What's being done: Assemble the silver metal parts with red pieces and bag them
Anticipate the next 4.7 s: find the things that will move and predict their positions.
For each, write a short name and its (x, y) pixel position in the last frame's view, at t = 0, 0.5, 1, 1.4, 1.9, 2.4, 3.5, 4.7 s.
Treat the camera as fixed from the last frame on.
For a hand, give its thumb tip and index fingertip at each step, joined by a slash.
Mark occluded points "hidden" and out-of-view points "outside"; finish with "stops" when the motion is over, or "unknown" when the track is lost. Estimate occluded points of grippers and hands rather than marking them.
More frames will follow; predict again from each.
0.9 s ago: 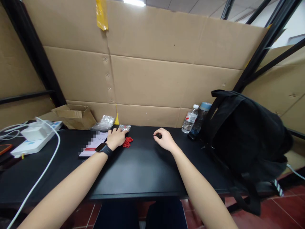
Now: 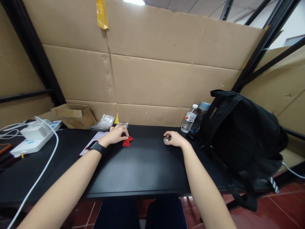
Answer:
silver metal disc: (167, 139) (167, 139) (158, 136) (148, 134) (146, 135) (146, 134) (146, 138) (150, 146)
small red piece: hidden (131, 134) (138, 133) (144, 134) (145, 135) (145, 134) (148, 136) (150, 145)
left hand: (128, 137)/(128, 137) (129, 132)/(128, 134) (138, 133)/(138, 133) (142, 133)/(143, 135) (144, 134)/(145, 135) (145, 134)/(145, 135) (148, 141)/(148, 135) (133, 139)/(131, 140)
right hand: (166, 144)/(164, 137) (167, 144)/(164, 138) (158, 142)/(155, 135) (146, 141)/(147, 131) (144, 141)/(147, 131) (145, 141)/(147, 132) (150, 139)/(150, 140) (167, 143)/(165, 138)

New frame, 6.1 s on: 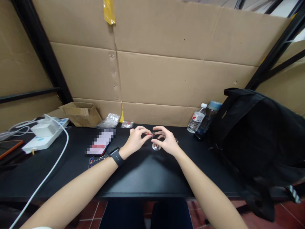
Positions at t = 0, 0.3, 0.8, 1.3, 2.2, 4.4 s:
silver metal disc: (153, 134) (153, 134) (153, 136) (154, 137) (148, 148) (148, 147)
small red piece: (151, 135) (151, 134) (151, 136) (152, 137) (147, 145) (147, 144)
left hand: (151, 135)/(152, 136) (151, 135)/(151, 136) (150, 136)/(151, 136) (151, 135)/(151, 136) (148, 145)/(148, 145) (115, 128)/(116, 125)
right hand: (152, 141)/(154, 129) (152, 142)/(154, 130) (151, 142)/(154, 131) (156, 138)/(155, 139) (162, 140)/(159, 137) (165, 142)/(163, 134)

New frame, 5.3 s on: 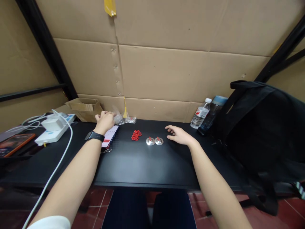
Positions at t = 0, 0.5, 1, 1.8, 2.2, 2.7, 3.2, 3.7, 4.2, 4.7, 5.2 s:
silver metal disc: (159, 141) (159, 141) (158, 142) (161, 143) (167, 142) (167, 142) (161, 124) (157, 130) (164, 127) (161, 131) (160, 131)
silver metal disc: (150, 141) (150, 141) (150, 141) (149, 142) (150, 137) (152, 136) (153, 129) (155, 130) (163, 127) (160, 131) (159, 131)
small red piece: (159, 139) (159, 139) (158, 139) (162, 141) (168, 139) (168, 139) (164, 124) hidden hidden hidden hidden
small red piece: (150, 139) (150, 139) (149, 139) (149, 139) (150, 136) (150, 133) (151, 129) hidden hidden hidden hidden
clear plastic bag: (116, 117) (133, 115) (154, 131) (161, 132) (161, 132) (161, 132) (161, 132) (161, 132) (161, 132) (159, 136) (157, 139)
left hand: (113, 121)/(118, 117) (131, 122)/(138, 117) (152, 138)/(152, 138) (150, 137)/(147, 141) (150, 134)/(149, 137) (149, 133)/(150, 135) (151, 128)/(152, 129) (154, 129)/(153, 130) (152, 138)/(159, 131) (157, 139)/(155, 138) (156, 139)/(158, 136)
right hand: (168, 137)/(165, 129) (166, 137)/(163, 130) (161, 140)/(159, 136) (165, 143)/(162, 144) (170, 142)/(168, 142) (170, 141)/(168, 141) (165, 124)/(164, 126) (157, 130)/(156, 125) (163, 128)/(164, 123) (160, 133)/(159, 128) (160, 134)/(158, 129)

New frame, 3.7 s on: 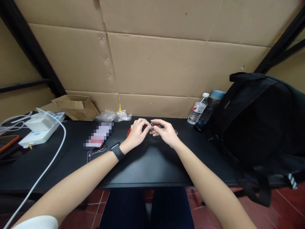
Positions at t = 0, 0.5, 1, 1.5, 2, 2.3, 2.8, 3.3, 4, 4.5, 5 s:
silver metal disc: (152, 127) (161, 123) (157, 128) (157, 128) (158, 128) (162, 127) (164, 135) (161, 133) (158, 132) (156, 131) (155, 132)
silver metal disc: (151, 127) (160, 123) (156, 128) (156, 128) (157, 128) (160, 127) (163, 135) (161, 133) (158, 132) (156, 131) (155, 132)
clear plastic bag: (155, 133) (155, 133) (154, 134) (151, 138) (150, 141) (153, 135) (155, 133) (154, 132) (154, 133) (156, 135) (158, 135)
left hand: (150, 126)/(149, 127) (148, 135)/(155, 128) (153, 136)/(152, 135) (152, 136)/(154, 133) (153, 144)/(152, 147) (153, 144)/(156, 142) (154, 145)/(159, 141) (154, 146)/(159, 141) (154, 147)/(159, 142) (152, 142)/(157, 142) (150, 134)/(151, 134)
right hand: (153, 127)/(152, 122) (159, 124)/(160, 119) (157, 130)/(156, 125) (156, 131)/(154, 126) (156, 131)/(155, 125) (160, 133)/(158, 126) (165, 140)/(163, 137) (159, 141)/(160, 137) (158, 135)/(159, 130) (157, 130)/(157, 128) (160, 134)/(160, 134)

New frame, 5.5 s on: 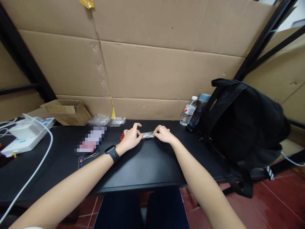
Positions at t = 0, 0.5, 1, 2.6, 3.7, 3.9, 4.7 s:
silver metal disc: (148, 135) (147, 134) (145, 132) (149, 127) (130, 122) stops
silver metal disc: (148, 135) (146, 134) (145, 132) (149, 127) (130, 122) stops
clear plastic bag: (148, 135) (147, 134) (145, 132) (149, 127) (130, 122) stops
left hand: (142, 135)/(142, 128) (142, 135)/(145, 133) (143, 136)/(144, 134) (136, 131)/(138, 126) (125, 128)/(122, 130) (125, 126)/(123, 125) (124, 129)/(126, 130)
right hand: (155, 134)/(155, 136) (153, 138)/(146, 134) (149, 133)/(146, 133) (154, 129)/(153, 122) (140, 122)/(139, 120) (155, 123)/(153, 120) (165, 139)/(162, 131)

